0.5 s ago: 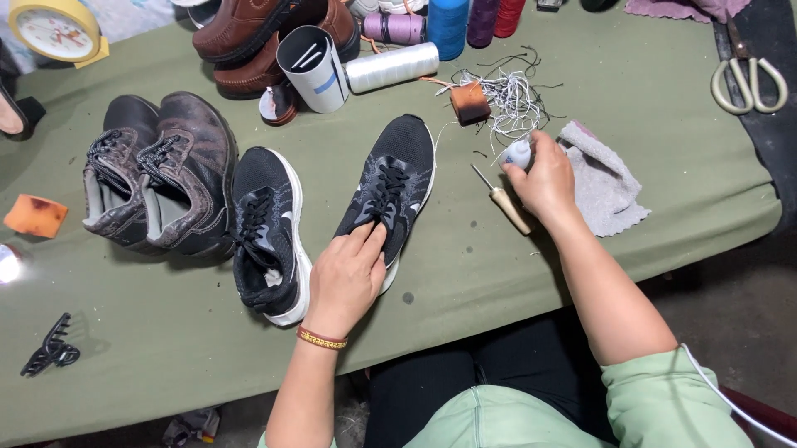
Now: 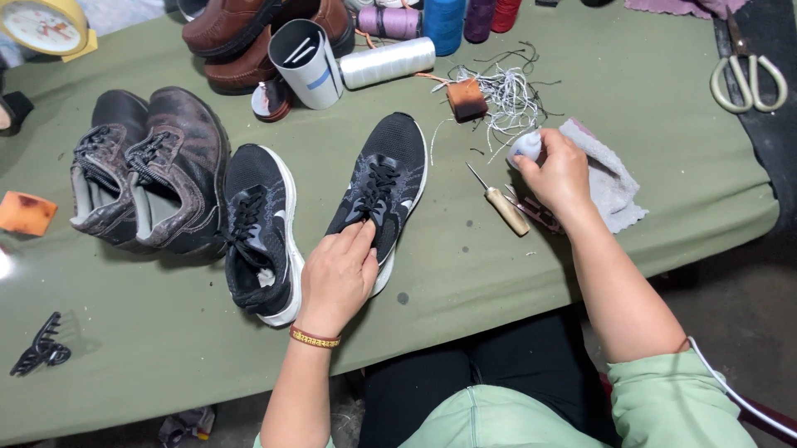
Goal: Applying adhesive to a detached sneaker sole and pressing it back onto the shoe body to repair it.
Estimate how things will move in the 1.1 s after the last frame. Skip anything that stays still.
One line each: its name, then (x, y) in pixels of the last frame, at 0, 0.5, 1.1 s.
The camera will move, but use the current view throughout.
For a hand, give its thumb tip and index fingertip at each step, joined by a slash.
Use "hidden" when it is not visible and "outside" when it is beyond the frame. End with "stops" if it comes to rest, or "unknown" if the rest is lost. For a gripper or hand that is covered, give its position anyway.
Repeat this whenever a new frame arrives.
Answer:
left hand: (371, 248)/(374, 222) (377, 251)/(370, 228) (375, 282)/(339, 281)
right hand: (518, 162)/(534, 142) (515, 184)/(535, 157) (504, 219)/(504, 203)

